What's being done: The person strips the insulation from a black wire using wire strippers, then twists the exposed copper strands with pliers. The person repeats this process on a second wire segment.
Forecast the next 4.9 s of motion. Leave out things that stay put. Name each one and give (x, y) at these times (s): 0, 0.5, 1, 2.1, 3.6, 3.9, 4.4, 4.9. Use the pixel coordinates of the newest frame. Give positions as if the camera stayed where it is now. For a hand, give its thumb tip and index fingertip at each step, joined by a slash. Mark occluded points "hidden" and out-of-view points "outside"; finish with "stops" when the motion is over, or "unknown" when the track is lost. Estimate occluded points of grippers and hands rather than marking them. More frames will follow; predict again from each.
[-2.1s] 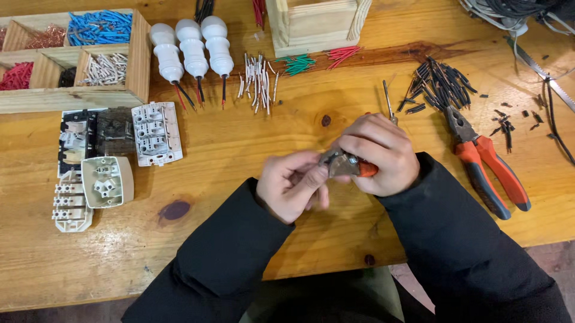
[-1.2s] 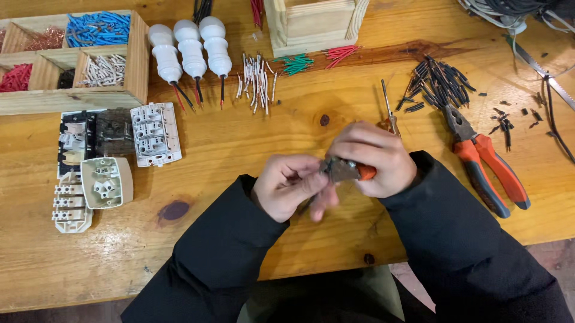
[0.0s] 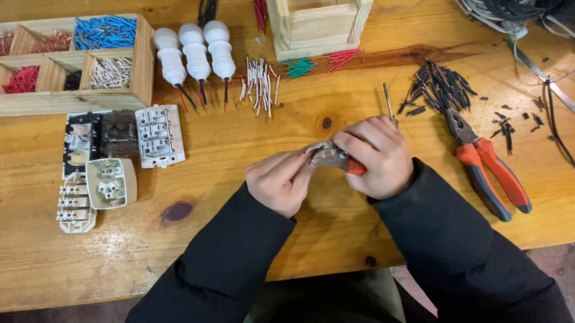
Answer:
orange-handled wire strippers: (342, 159) (354, 178) (344, 158) (347, 171) (338, 150) (339, 150) (339, 157) (336, 158)
short black wire: (308, 153) (318, 211) (302, 168) hidden (311, 142) (312, 140) (312, 149) (311, 147)
left hand: (319, 156)/(317, 151) (333, 189)/(339, 205) (326, 163)/(321, 155) (325, 174)/(333, 190) (310, 147)/(316, 149) (310, 148)/(315, 149) (310, 155)/(323, 157) (309, 151)/(318, 157)
right hand: (345, 147)/(333, 143) (342, 160)/(332, 165) (344, 148)/(334, 146) (340, 173)/(326, 161) (322, 154)/(317, 132) (322, 153)/(319, 129) (322, 154)/(317, 137) (323, 156)/(317, 141)

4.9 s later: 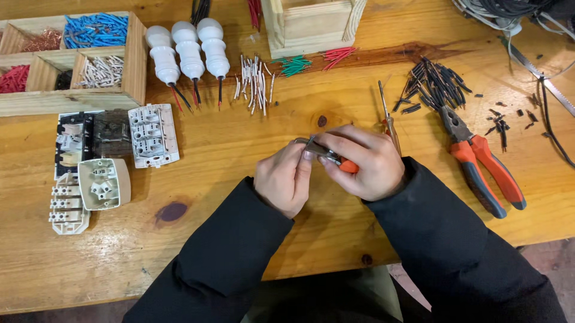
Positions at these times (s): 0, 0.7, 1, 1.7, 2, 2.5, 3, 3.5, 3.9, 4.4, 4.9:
orange-handled wire strippers: (332, 157) (336, 153) (335, 150) (336, 152) (337, 156) (335, 157) (330, 152) (329, 153) (328, 147) (326, 145) (332, 145)
short black wire: (307, 146) (311, 145) (310, 142) (311, 143) (311, 144) (306, 144) (302, 140) stops
left hand: (306, 151)/(315, 156) (311, 150)/(319, 155) (308, 149)/(315, 154) (308, 151)/(316, 155) (307, 153)/(316, 156) (302, 152)/(313, 156) (302, 147)/(307, 154) (301, 147)/(307, 154) (299, 145)/(304, 153) (298, 147)/(301, 155) (296, 148)/(304, 159)
right hand: (319, 156)/(314, 140) (322, 156)/(321, 142) (320, 150)/(318, 136) (320, 155)/(316, 142) (324, 160)/(318, 147) (325, 159)/(318, 150) (321, 156)/(310, 135) (325, 155)/(313, 139) (326, 150)/(317, 137) (323, 142)/(320, 133) (324, 144)/(321, 135)

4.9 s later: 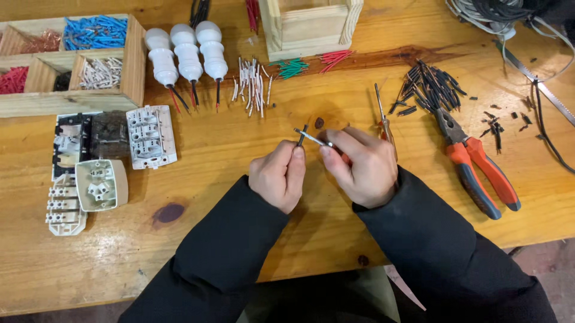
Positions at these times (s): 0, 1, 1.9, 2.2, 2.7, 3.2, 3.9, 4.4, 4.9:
short black wire: (301, 141) (289, 158) (287, 156) (288, 152) (295, 140) (300, 141) (301, 154) stops
left hand: (294, 149)/(303, 160) (301, 144)/(309, 144) (294, 143)/(302, 152) (295, 144)/(299, 155) (294, 147)/(298, 154) (299, 151)/(300, 160) (300, 155)/(305, 157) (304, 155)/(303, 166) (303, 160)/(303, 170)
right hand: (322, 146)/(319, 136) (317, 156)/(319, 129) (317, 156)/(318, 138) (316, 156)/(318, 138) (317, 154)/(319, 138) (322, 147)/(326, 135) (319, 160)/(317, 133) (313, 155)/(322, 131) (319, 157)/(321, 131)

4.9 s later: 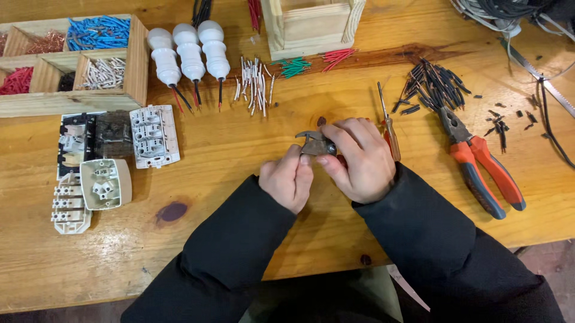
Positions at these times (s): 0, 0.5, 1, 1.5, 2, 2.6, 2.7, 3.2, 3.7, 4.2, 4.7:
orange-handled wire strippers: (327, 146) (329, 148) (329, 144) (330, 146) (331, 147) (330, 145) (328, 145) (329, 146) (332, 141) (340, 136) (337, 139)
short black wire: (303, 153) (305, 150) (306, 150) (306, 148) (307, 149) (306, 146) (305, 144) (305, 147) (310, 145) (305, 140) (295, 139)
left hand: (304, 159)/(304, 169) (305, 157)/(307, 176) (307, 154)/(309, 171) (301, 155)/(302, 178) (308, 152)/(318, 172) (303, 149)/(318, 164) (302, 150)/(315, 168) (304, 151)/(313, 174) (307, 151)/(313, 169) (310, 148)/(315, 140) (294, 146)/(312, 147)
right hand: (320, 156)/(322, 130) (322, 160)/(321, 132) (318, 154)/(325, 130) (322, 156)/(322, 132) (323, 159)/(323, 133) (322, 156)/(324, 132) (320, 156)/(323, 132) (319, 156)/(325, 134) (323, 152)/(326, 129) (328, 145)/(337, 124) (324, 147)/(333, 127)

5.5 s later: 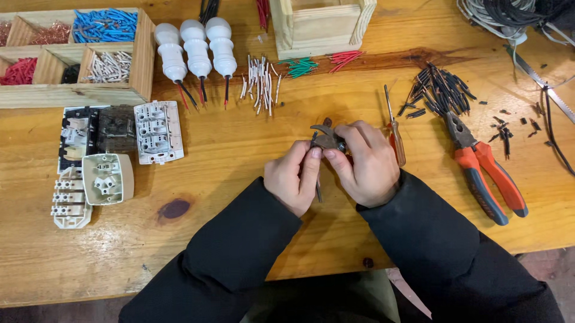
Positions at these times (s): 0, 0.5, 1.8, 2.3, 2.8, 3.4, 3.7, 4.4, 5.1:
short black wire: (317, 183) (315, 145) (311, 145) (311, 145) (311, 142) stops
left hand: (313, 150)/(322, 158) (314, 155)/(320, 157) (313, 148)/(317, 143) (314, 150)/(313, 143) (311, 148)/(311, 142) (310, 150)/(311, 143) (311, 151)/(311, 143) (311, 153)/(311, 143) (314, 147)/(328, 155)
right hand: (329, 150)/(336, 133) (328, 145)/(338, 132) (330, 142)/(339, 129) (325, 146)/(334, 132) (323, 147)/(334, 134) (324, 146)/(337, 134) (323, 145)/(339, 133) (321, 141)/(339, 131) (330, 144)/(341, 129)

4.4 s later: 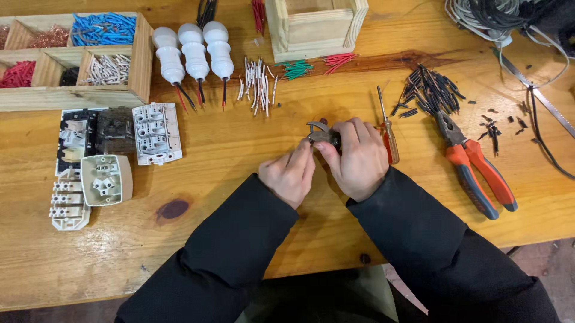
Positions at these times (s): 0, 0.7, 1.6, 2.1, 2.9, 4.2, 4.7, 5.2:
left hand: (309, 151)/(308, 142) (311, 145)/(325, 153) (311, 155)/(313, 166) (310, 147)/(317, 166) (311, 153)/(318, 176) stops
right hand: (318, 140)/(335, 131) (327, 142)/(337, 128) (322, 143)/(334, 129) (324, 145)/(334, 130) (323, 155)/(327, 135) stops

